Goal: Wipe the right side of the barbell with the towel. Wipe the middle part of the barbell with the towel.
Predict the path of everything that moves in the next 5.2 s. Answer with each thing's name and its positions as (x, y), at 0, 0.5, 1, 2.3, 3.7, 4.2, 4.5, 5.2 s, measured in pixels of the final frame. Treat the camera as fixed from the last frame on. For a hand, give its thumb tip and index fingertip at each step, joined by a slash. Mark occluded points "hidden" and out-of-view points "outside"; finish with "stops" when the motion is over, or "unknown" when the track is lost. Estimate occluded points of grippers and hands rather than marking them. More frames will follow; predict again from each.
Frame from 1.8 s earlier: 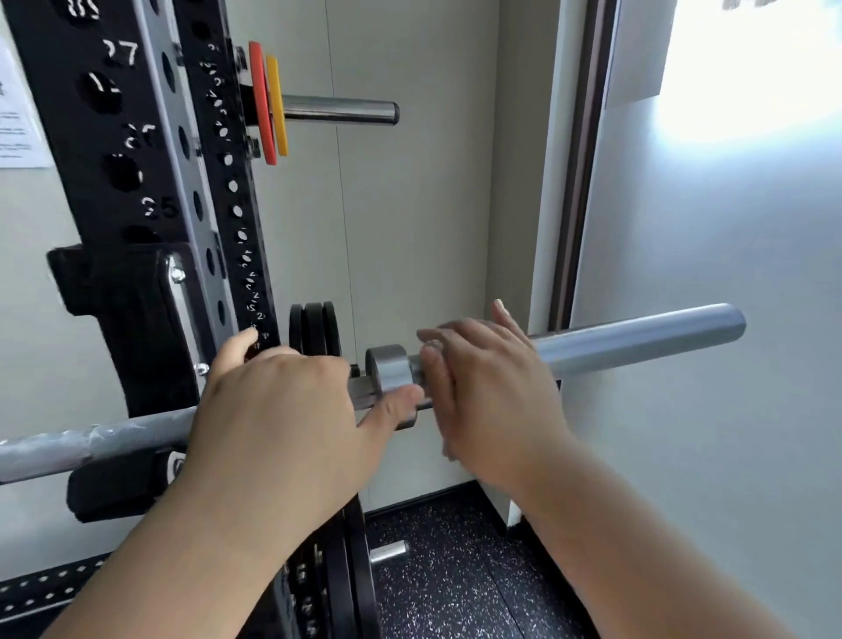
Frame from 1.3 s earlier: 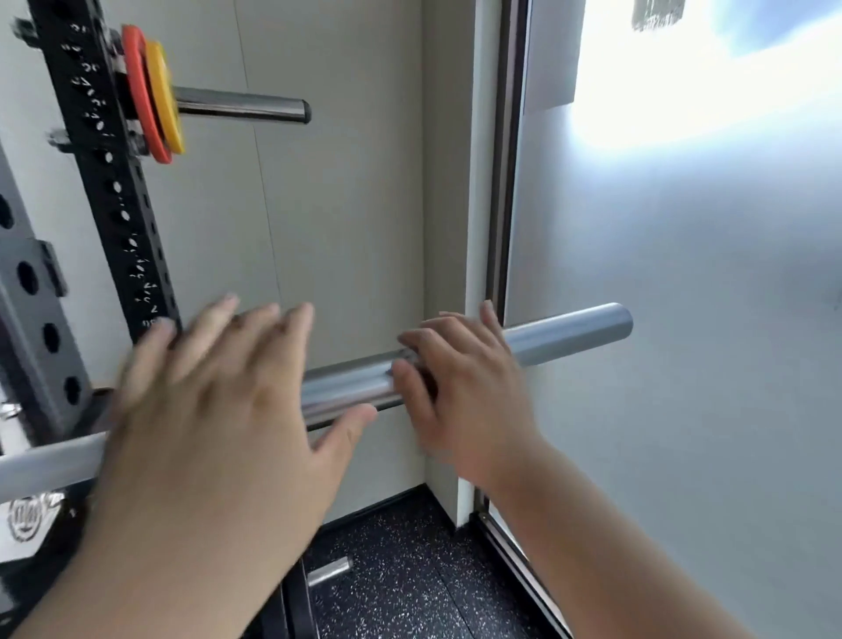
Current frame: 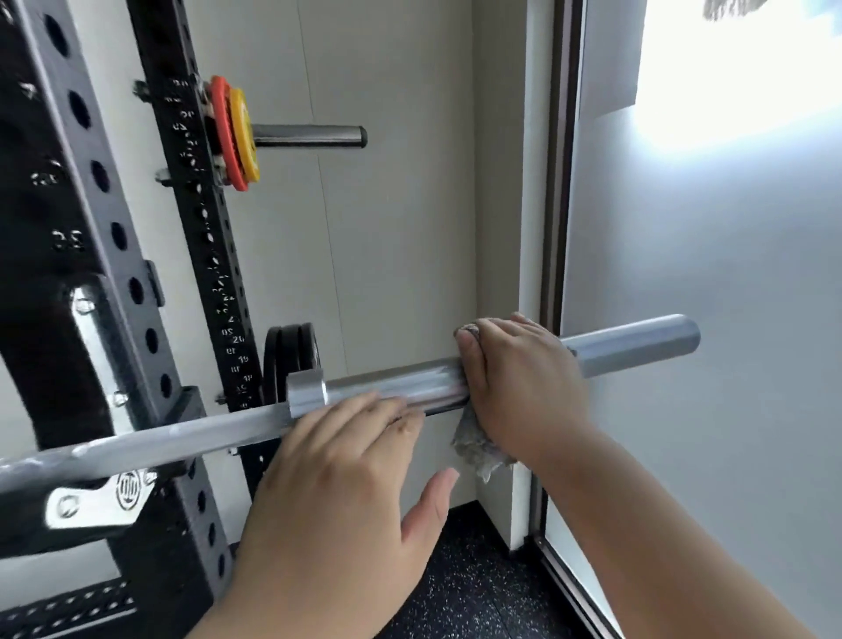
small gray towel: (479, 441) (305, 449) (222, 491) outside (44, 489) outside outside (135, 444)
left hand: (443, 474)/(410, 423) (99, 480)/(107, 475) outside outside outside outside outside outside
right hand: (473, 329)/(476, 360) (272, 323)/(282, 357) (201, 416)/(262, 399) outside (81, 420)/(4, 459) outside outside (127, 415)/(151, 424)

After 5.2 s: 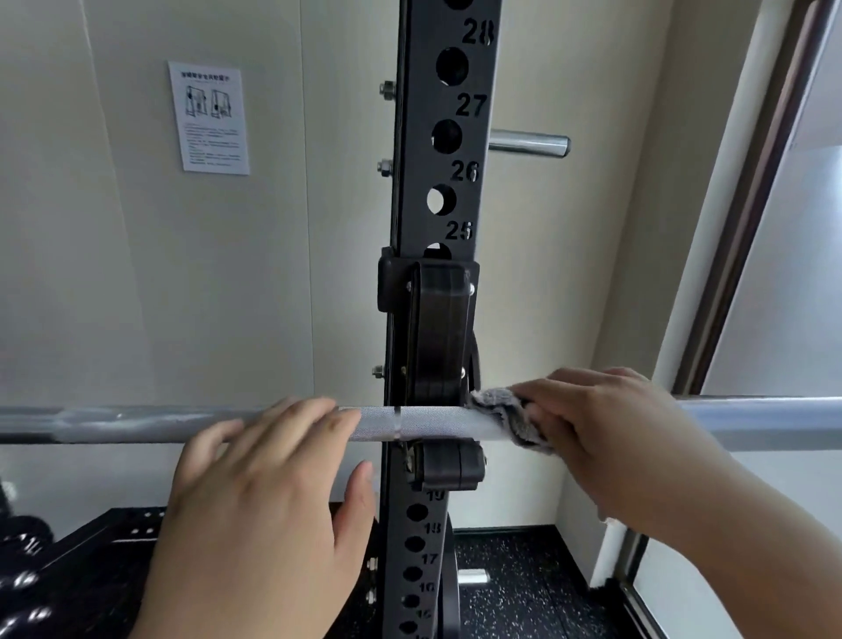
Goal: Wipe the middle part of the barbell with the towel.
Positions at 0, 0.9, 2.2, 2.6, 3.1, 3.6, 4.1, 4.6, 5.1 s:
small gray towel: (516, 419) (255, 449) (48, 432) (78, 425) (113, 421) (134, 432) outside outside outside
left hand: (356, 469)/(345, 431) (139, 483)/(132, 434) outside/(13, 411) outside/(16, 408) outside/(4, 408) outside/(3, 413) outside outside outside
right hand: (538, 395)/(506, 402) (250, 440)/(232, 435) outside/(104, 422) (47, 442)/(110, 420) (112, 421)/(143, 418) (101, 483)/(176, 434) outside outside outside

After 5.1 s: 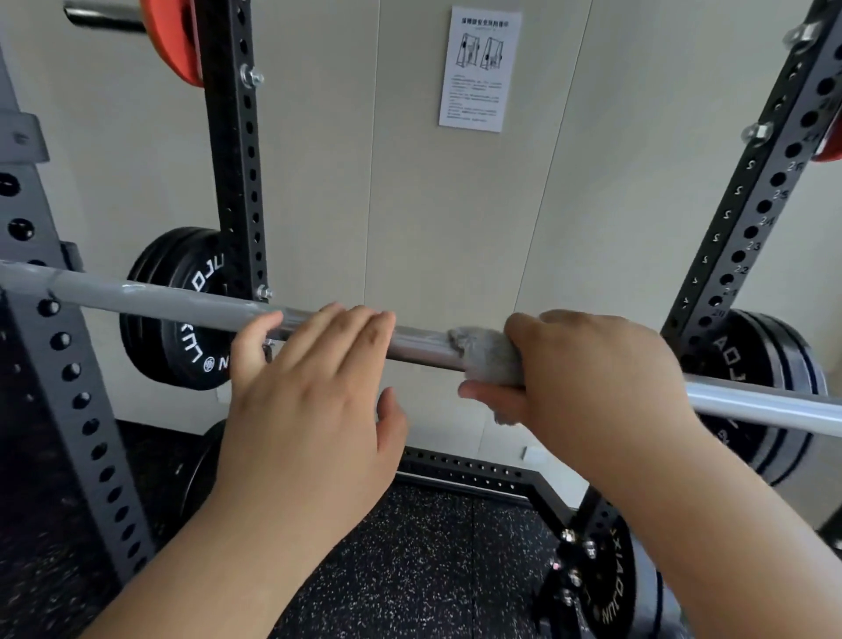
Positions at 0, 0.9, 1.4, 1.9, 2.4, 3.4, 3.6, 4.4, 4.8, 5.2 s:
small gray towel: (491, 360) (449, 384) (408, 373) (359, 378) (370, 349) (295, 332) (151, 302) (102, 316) (67, 294) (112, 299)
left hand: (383, 392)/(375, 326) (292, 375)/(301, 306) (259, 392)/(247, 301) (247, 387)/(261, 307) (238, 387)/(259, 307) (112, 341)/(130, 278) (72, 337)/(76, 266) outside/(18, 263) outside/(5, 260) outside/(6, 265)
right hand: (454, 386)/(525, 364) (435, 301)/(464, 328) (380, 286)/(434, 346) (302, 299)/(361, 333) (313, 332)/(380, 343) (226, 320)/(311, 341) (150, 331)/(201, 312) (45, 254)/(155, 295) outside/(136, 299) (73, 323)/(139, 301)

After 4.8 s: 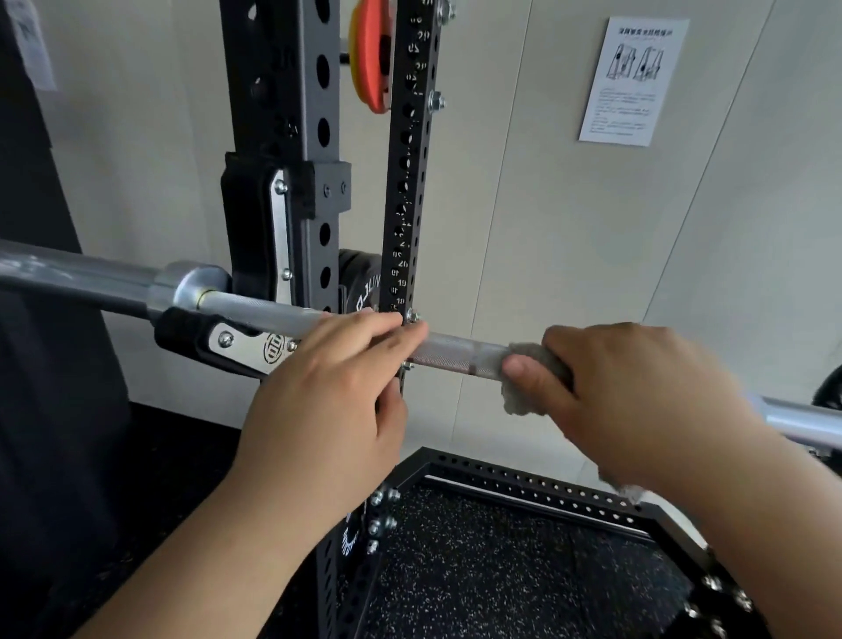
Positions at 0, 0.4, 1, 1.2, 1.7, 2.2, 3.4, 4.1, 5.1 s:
small gray towel: (537, 375) (519, 369) (691, 400) (620, 388) (595, 384) (439, 356) (289, 335) (297, 329) (345, 388)
left hand: (382, 380)/(414, 326) (392, 382)/(414, 330) (410, 393)/(410, 329) (419, 383)/(411, 329) (419, 375)/(415, 323) (328, 381)/(326, 323) (225, 347)/(230, 318) (228, 349)/(224, 321) (232, 349)/(180, 252)
right hand: (524, 357)/(564, 373) (496, 397)/(534, 368) (626, 420)/(728, 417) (561, 414)/(650, 401) (564, 392)/(601, 370) (416, 373)/(469, 348) (282, 369)/(281, 304) (281, 332)/(261, 283) (273, 326)/(184, 269)

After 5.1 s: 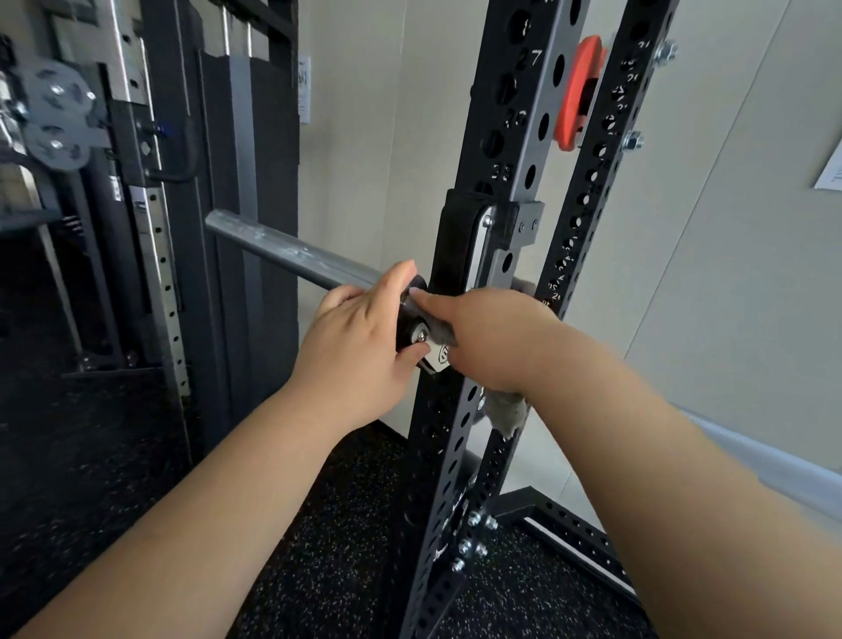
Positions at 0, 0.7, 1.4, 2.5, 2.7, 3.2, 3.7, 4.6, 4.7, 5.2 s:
small gray towel: (503, 402) (535, 418) (455, 335) (458, 361) (481, 359) (459, 331) (452, 344) (370, 307) stops
left hand: (423, 344)/(408, 264) (412, 346)/(389, 260) (392, 339)/(393, 282) (395, 338)/(398, 285) (396, 338)/(397, 286) (393, 333)/(399, 285) (370, 347)/(377, 276) (344, 328)/(353, 267) (344, 326)/(353, 265) (301, 302)/(309, 264)
right hand: (455, 333)/(403, 276) (479, 333)/(473, 321) (437, 332)/(453, 313) (430, 289)/(491, 294) (483, 281)/(506, 328) (443, 334)/(480, 333) (442, 286)/(485, 326) (357, 285)/(371, 292) (345, 279)/(369, 289) (344, 293)/(378, 280)

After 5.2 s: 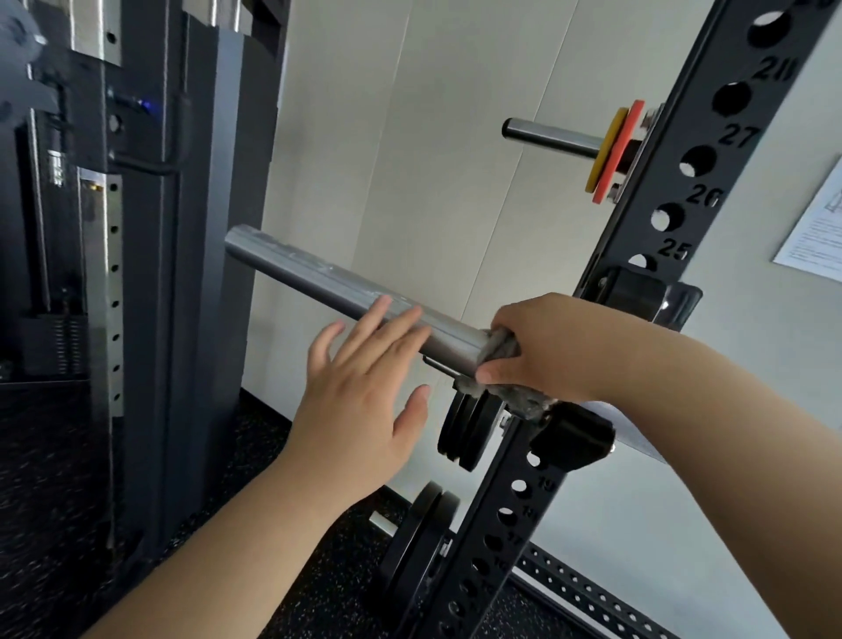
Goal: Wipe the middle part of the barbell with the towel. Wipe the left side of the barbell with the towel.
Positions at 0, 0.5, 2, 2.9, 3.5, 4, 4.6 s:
small gray towel: (510, 385) (517, 391) (414, 331) (342, 293) (339, 292) (303, 280) (288, 275)
left hand: (423, 383)/(423, 329) (422, 399)/(415, 331) (335, 312)/(349, 292) (252, 257)/(273, 234) (249, 254)/(257, 233) (248, 251)/(259, 233) (239, 240)/(259, 231)
right hand: (475, 372)/(506, 355) (473, 349)/(511, 358) (375, 339)/(428, 317) (309, 309)/(360, 287) (302, 309)/(357, 289) (262, 267)/(342, 278) (264, 256)/(319, 277)

